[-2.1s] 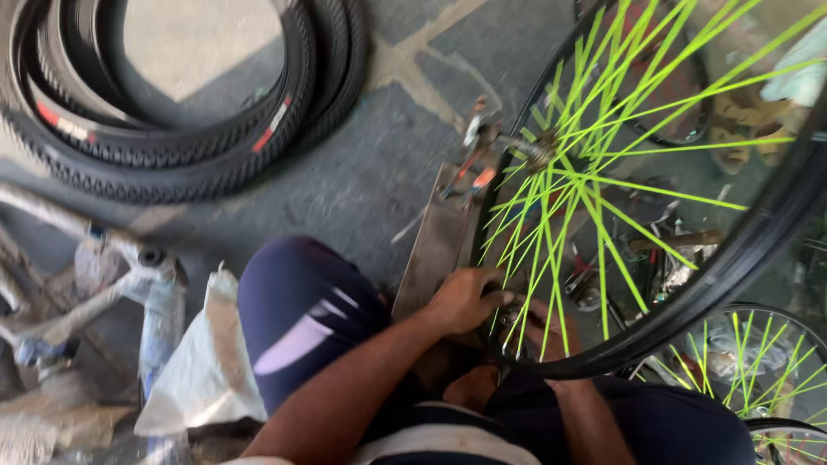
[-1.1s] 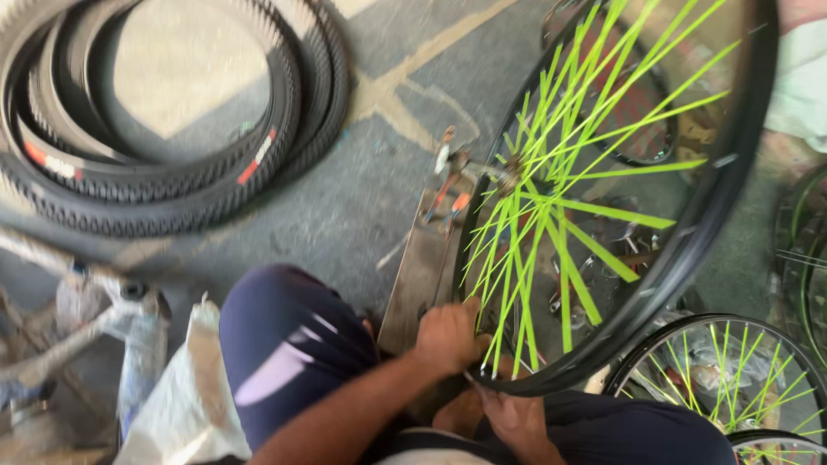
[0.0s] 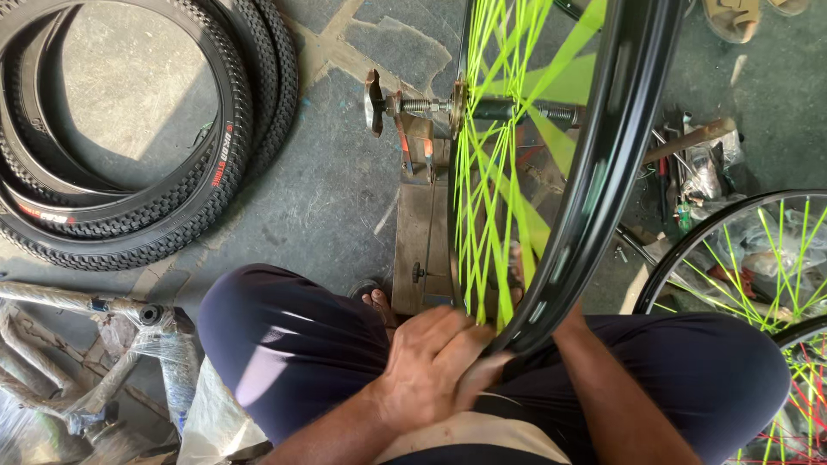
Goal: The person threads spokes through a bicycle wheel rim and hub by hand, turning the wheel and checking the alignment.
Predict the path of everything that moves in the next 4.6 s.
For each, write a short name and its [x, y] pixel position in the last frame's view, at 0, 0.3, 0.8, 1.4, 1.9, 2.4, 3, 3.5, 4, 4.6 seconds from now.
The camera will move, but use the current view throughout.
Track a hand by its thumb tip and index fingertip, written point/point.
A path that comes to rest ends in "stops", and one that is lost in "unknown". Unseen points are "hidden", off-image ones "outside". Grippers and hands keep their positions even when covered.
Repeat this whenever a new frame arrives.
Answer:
black bicycle wheel with neon green spokes: [504, 110] [510, 107] [490, 113] [514, 100] [514, 102] [511, 103] [526, 101] [521, 101] [514, 106] [503, 111]
small round metal spoke wrench: hidden [511, 260] [495, 265] [488, 286] [486, 287] [488, 288] [492, 271] [491, 273] hidden hidden
left hand: [504, 358]/[485, 324] [466, 352]/[463, 320] [471, 362]/[462, 326] [486, 262]/[477, 255] [485, 303]/[493, 281] [487, 305]/[481, 277] [481, 248]/[476, 247] [480, 248]/[479, 246] [491, 300]/[487, 282] [500, 316]/[492, 295]
right hand: [519, 258]/[512, 250] [522, 257]/[520, 247] [498, 272]/[493, 250] [495, 291]/[489, 275] [498, 309]/[500, 286] [498, 301]/[500, 283] [498, 284]/[496, 260] [485, 288]/[488, 263] [496, 326]/[502, 302] [496, 342]/[497, 325]

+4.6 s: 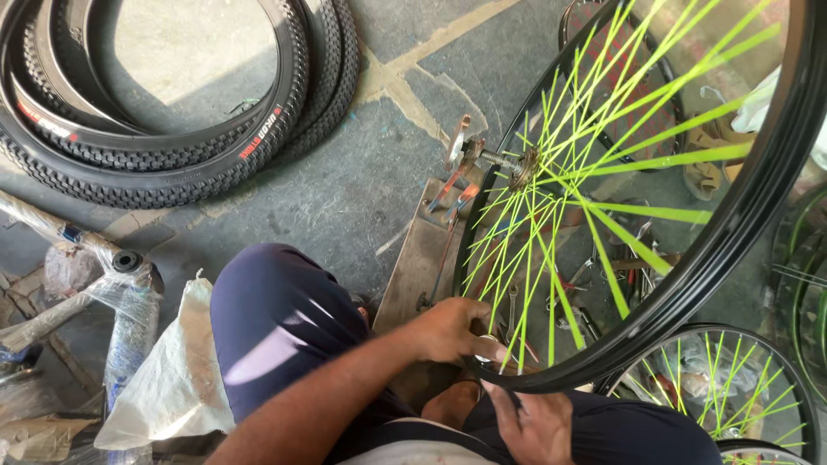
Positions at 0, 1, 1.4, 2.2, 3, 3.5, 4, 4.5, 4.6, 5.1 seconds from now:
small round metal spoke wrench: hidden [499, 363] hidden hidden [479, 349] [480, 328] [482, 334] [484, 342] [484, 344] hidden
left hand: [500, 359]/[489, 338] [486, 356]/[512, 346] [490, 328]/[500, 321] [500, 352]/[476, 327] [482, 327]/[484, 318] [483, 307]/[480, 297] [481, 340]/[494, 325] [480, 346]/[476, 342] [476, 340]/[495, 340] [498, 348]/[497, 334]
right hand: [491, 382]/[496, 366] [494, 386]/[510, 354] [501, 384]/[516, 367] [480, 376]/[489, 363] [491, 365]/[488, 336] [484, 339]/[481, 316] [484, 347]/[486, 333] [477, 382]/[480, 365] [490, 383]/[496, 363] [485, 378]/[494, 354]

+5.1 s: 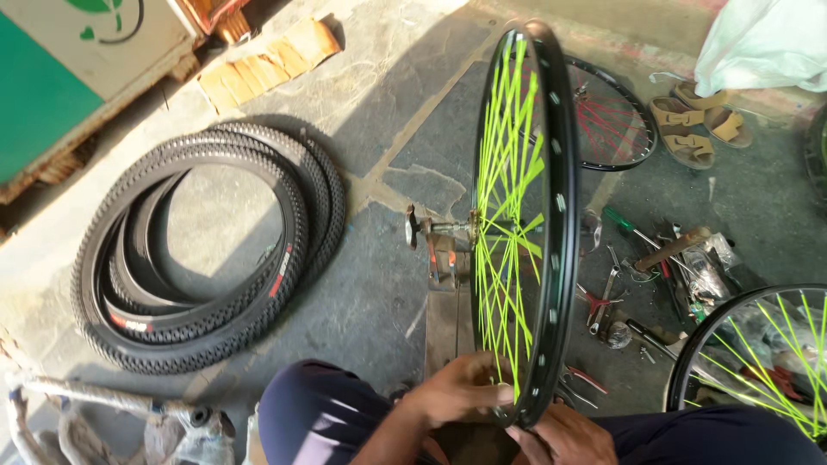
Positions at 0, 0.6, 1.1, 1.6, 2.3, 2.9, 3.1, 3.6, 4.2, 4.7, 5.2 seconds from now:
black bicycle wheel with neon green spokes: [504, 230] [498, 235] [485, 223] [489, 221] [485, 223] [492, 228] stops
small round metal spoke wrench: hidden hidden [519, 337] [523, 329] [527, 320] hidden hidden hidden hidden hidden hidden
left hand: [511, 393]/[511, 379] [482, 398]/[477, 364] [493, 433]/[484, 405] [476, 436]/[474, 400] [534, 449]/[496, 376] [433, 347]/[425, 342] [427, 364]/[430, 355] [424, 359]/[427, 349] [432, 363]/[431, 368] [432, 355]/[428, 369] [436, 354]/[435, 376]
right hand: [514, 428]/[514, 399] [495, 396]/[491, 378] [517, 348]/[520, 336] [513, 352]/[515, 326] [510, 346]/[513, 324] [507, 350]/[512, 331] [510, 350]/[516, 328] [508, 350]/[511, 325] [502, 351]/[507, 327] stops

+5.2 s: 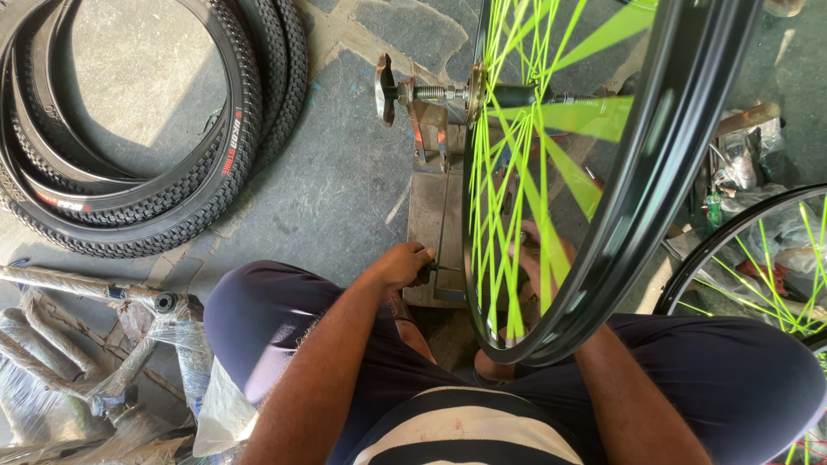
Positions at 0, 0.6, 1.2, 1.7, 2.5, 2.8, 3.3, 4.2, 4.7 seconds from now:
metal star knob clamp screw: [385, 89] [388, 114] [392, 89] [393, 78] [386, 78] [381, 91] stops
left hand: [434, 246]/[432, 267] [413, 92]/[384, 62] [440, 69]/[414, 53] [420, 39]/[396, 53] [432, 45]/[397, 60] [521, 240]/[575, 142] [476, 355]/[469, 309] [492, 362]/[478, 329] [487, 354]/[473, 311]
right hand: [509, 246]/[511, 227] [664, 128]/[669, 95] [635, 81]/[641, 57] [626, 49]/[641, 61] [645, 56]/[638, 63] [636, 66]/[635, 68] [623, 64]/[625, 65] [623, 65]/[628, 61] [628, 80]/[629, 74]

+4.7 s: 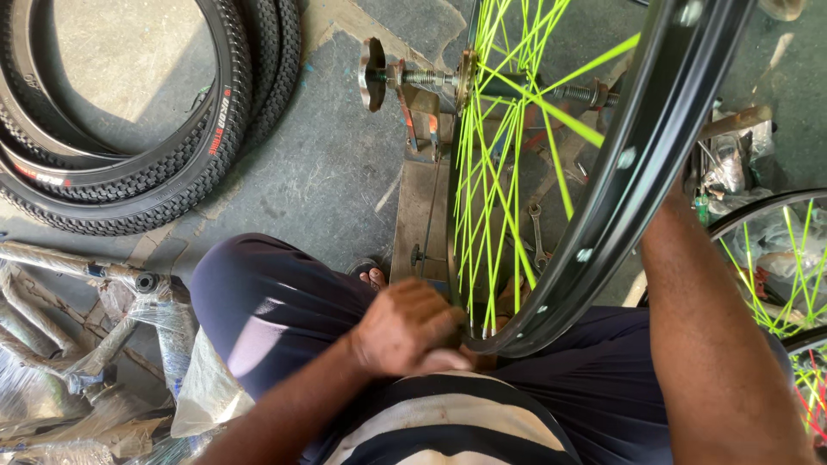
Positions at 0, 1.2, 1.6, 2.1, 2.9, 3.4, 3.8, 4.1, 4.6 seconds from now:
black bicycle wheel with neon green spokes: [507, 84] [536, 85] [550, 84] [550, 82] [555, 67] [553, 69] [555, 69] [552, 71] [544, 74]
small round metal spoke wrench: hidden [498, 281] [488, 273] [506, 269] [535, 264] [520, 268] [497, 277] [496, 281] [483, 279]
left hand: [470, 347]/[458, 305] [462, 230]/[472, 214] [488, 239]/[485, 232] [489, 250]/[489, 240] [485, 251]/[491, 239] [487, 252]/[493, 241] [486, 251]/[491, 238] [485, 252]/[488, 243] [483, 259]/[488, 242]
right hand: [617, 85]/[619, 78] [502, 261]/[495, 250] [493, 265]/[486, 254] [478, 280]/[487, 266] [533, 269]/[522, 249] [521, 270]/[510, 253] [501, 273]/[497, 259] [503, 278]/[501, 262] [489, 285]/[491, 262]

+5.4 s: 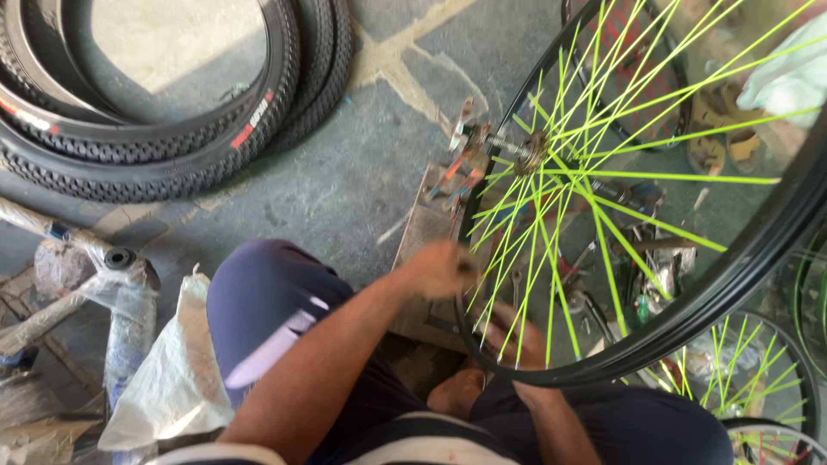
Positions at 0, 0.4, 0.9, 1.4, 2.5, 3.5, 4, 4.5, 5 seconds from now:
small round metal spoke wrench: [491, 313] [494, 310] [481, 316] [478, 314] hidden [489, 302] [482, 305] [474, 308] [495, 317]
left hand: [477, 292]/[477, 280] [492, 280]/[493, 273] [488, 299]/[492, 285] [488, 298]/[492, 290] [506, 357]/[501, 330] [499, 286]/[485, 239] [500, 284]/[482, 236] [507, 275]/[490, 250] [473, 371]/[484, 347]
right hand: [491, 322]/[485, 304] [500, 313]/[500, 294] [485, 316]/[483, 299] [488, 309]/[489, 303] [500, 383]/[506, 368] [486, 309]/[486, 284] [464, 308]/[470, 289] [473, 303]/[470, 283] [499, 317]/[502, 299]

